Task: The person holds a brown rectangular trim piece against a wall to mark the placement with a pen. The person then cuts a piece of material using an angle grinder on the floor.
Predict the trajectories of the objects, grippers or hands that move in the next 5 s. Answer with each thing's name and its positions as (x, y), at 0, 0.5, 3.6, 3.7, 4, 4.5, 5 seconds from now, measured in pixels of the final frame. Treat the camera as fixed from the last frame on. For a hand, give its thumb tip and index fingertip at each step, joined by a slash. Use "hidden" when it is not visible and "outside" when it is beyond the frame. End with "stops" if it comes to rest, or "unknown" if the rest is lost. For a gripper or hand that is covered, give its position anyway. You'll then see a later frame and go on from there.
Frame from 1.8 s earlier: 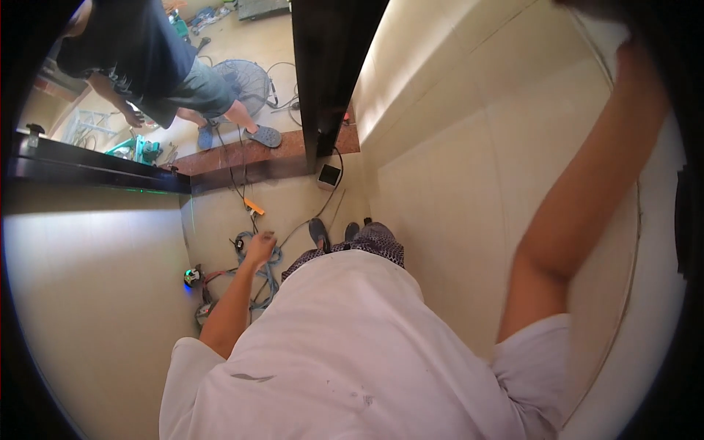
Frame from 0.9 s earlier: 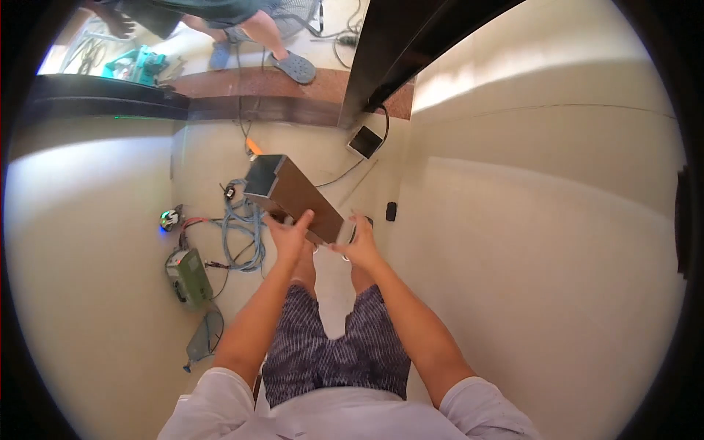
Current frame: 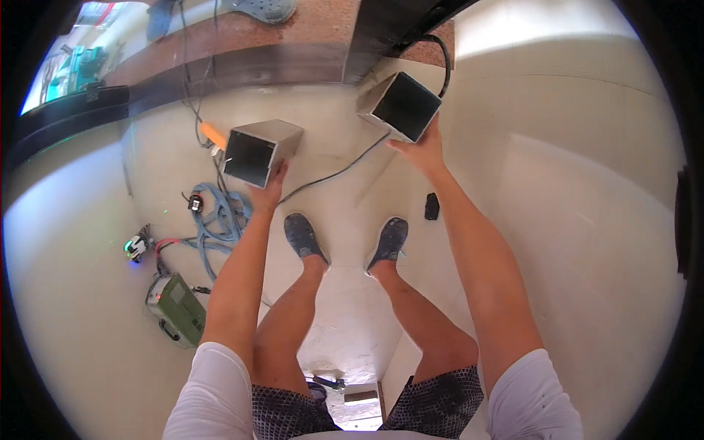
brown rectangular metal tube: (262, 152) (267, 321) hidden hidden hidden hidden hidden
left hand: (283, 168)/(269, 158) (316, 362)/(293, 331) unknown
right hand: (389, 140)/(423, 100) (350, 381)/(365, 359) unknown

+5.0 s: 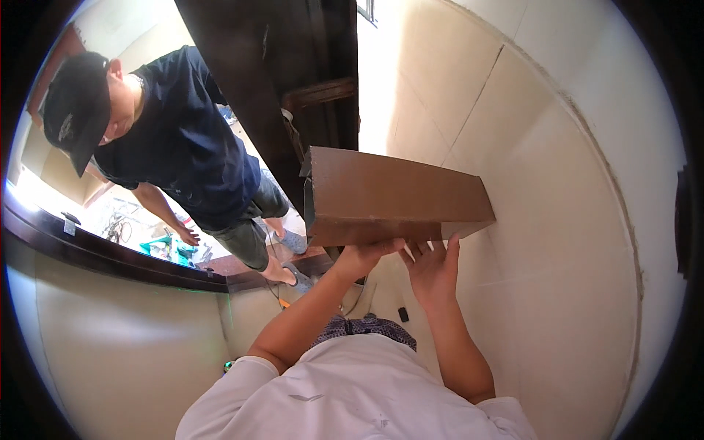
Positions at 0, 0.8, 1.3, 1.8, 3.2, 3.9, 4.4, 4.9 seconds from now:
brown rectangular metal tube: (394, 200) (365, 160) (363, 123) (385, 134) (389, 133) (380, 121) (367, 133) (350, 133)
left hand: (402, 244)/(402, 234) (372, 215)/(370, 190) (359, 181)/(357, 167) (365, 170)/(367, 132) (375, 166)/(374, 119) (371, 163)/(370, 106) (361, 168)/(367, 126) (365, 169)/(372, 128)
right hand: (461, 234)/(424, 220) (450, 192)/(398, 183) (449, 170)/(402, 149) (438, 162)/(419, 142) (451, 132)/(436, 105) (387, 117)/(404, 61) (387, 132)/(398, 66) (403, 160)/(380, 87)

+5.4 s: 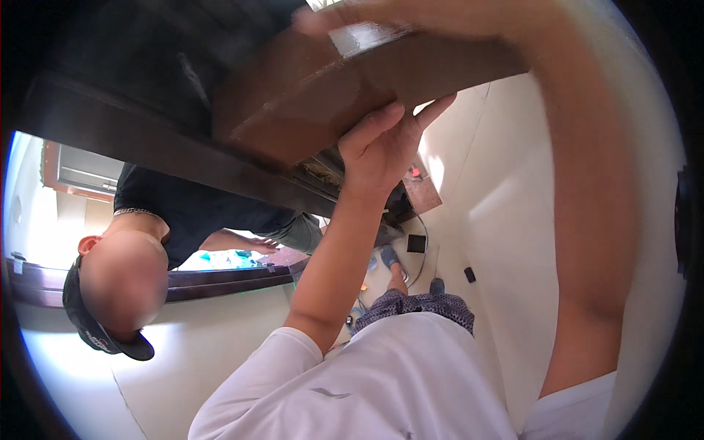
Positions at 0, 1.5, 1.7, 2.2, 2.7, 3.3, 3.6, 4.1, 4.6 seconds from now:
brown rectangular metal tube: (363, 79) (358, 84) (365, 67) (356, 69) (340, 66) (340, 78) (343, 74) (344, 60) (356, 41)
left hand: (396, 111)/(390, 50) (403, 114)/(406, 63) (414, 102)/(410, 42) (408, 106)/(419, 66) (359, 102)/(396, 58) (339, 94)/(362, 44) (336, 95)/(367, 45) (357, 97)/(375, 57) (363, 83)/(385, 54)
right hand: (340, 53)/(411, 16) (309, 19)/(337, 10) outside (366, 32)/outside (358, 64)/(367, 18) (344, 88)/(396, 22) (349, 81)/(398, 10) (378, 77)/outside (371, 72)/outside

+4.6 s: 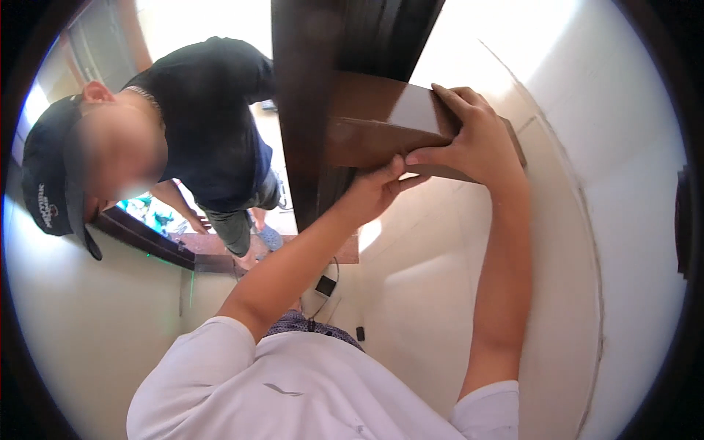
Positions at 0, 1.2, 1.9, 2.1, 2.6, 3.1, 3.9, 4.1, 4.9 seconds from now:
brown rectangular metal tube: (412, 126) (412, 139) (414, 133) (407, 140) (401, 133) (401, 136) (410, 135) (406, 134) (402, 135)
left hand: (397, 155)/(416, 142) (395, 161)/(415, 142) (399, 161)/(419, 145) (411, 176)/(421, 169) (401, 161)/(416, 142) (387, 163)/(413, 139) (397, 164)/(416, 150) (400, 160)/(419, 150) (402, 155)/(426, 142)
right hand: (413, 155)/(438, 90) (508, 170)/(480, 141) (517, 168)/(492, 142) (513, 166)/(488, 142) (516, 164)/(492, 141) (513, 170)/(489, 143) (512, 168)/(481, 140) (512, 165)/(482, 139) (511, 171)/(483, 144)

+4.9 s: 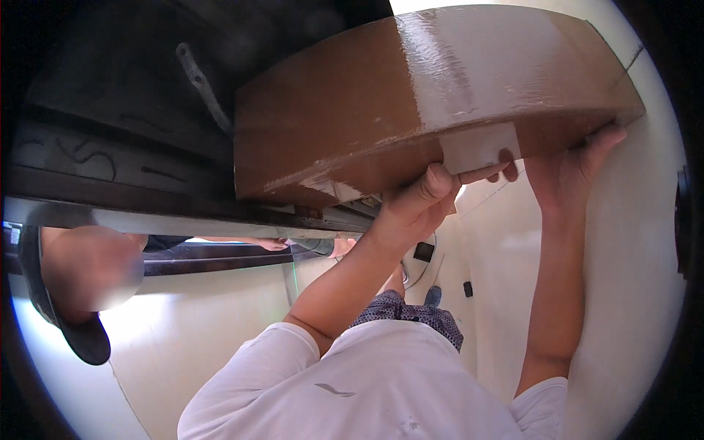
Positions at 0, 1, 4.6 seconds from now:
brown rectangular metal tube: (431, 104) (434, 98) (398, 71)
left hand: (431, 175)/(475, 108) (433, 161)/(466, 108) (351, 118)/(383, 80)
right hand: (621, 133)/(562, 75) (603, 118)/(536, 81) (550, 51)/(492, 46)

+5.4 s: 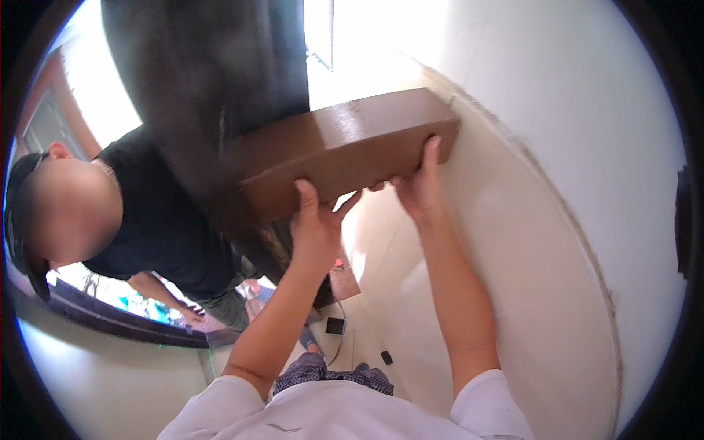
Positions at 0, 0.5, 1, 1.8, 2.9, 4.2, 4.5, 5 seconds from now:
brown rectangular metal tube: (343, 152) (345, 159) (352, 160) (352, 163) (346, 164) (367, 174) (396, 151) (475, 271)
left hand: (300, 184)/(323, 162) (305, 189)/(322, 167) (298, 190)/(325, 167) (311, 191)/(331, 169) (301, 192)/(328, 171) (304, 217)/(332, 175) (295, 200)/(364, 150) (367, 287)/(451, 285)
right hand: (441, 138)/(401, 137) (436, 153)/(395, 153) (421, 201)/(441, 187) (419, 228)/(407, 222) (431, 161)/(402, 166) (451, 172)/(420, 160) (502, 140)/(487, 108) (524, 336)/(549, 277)

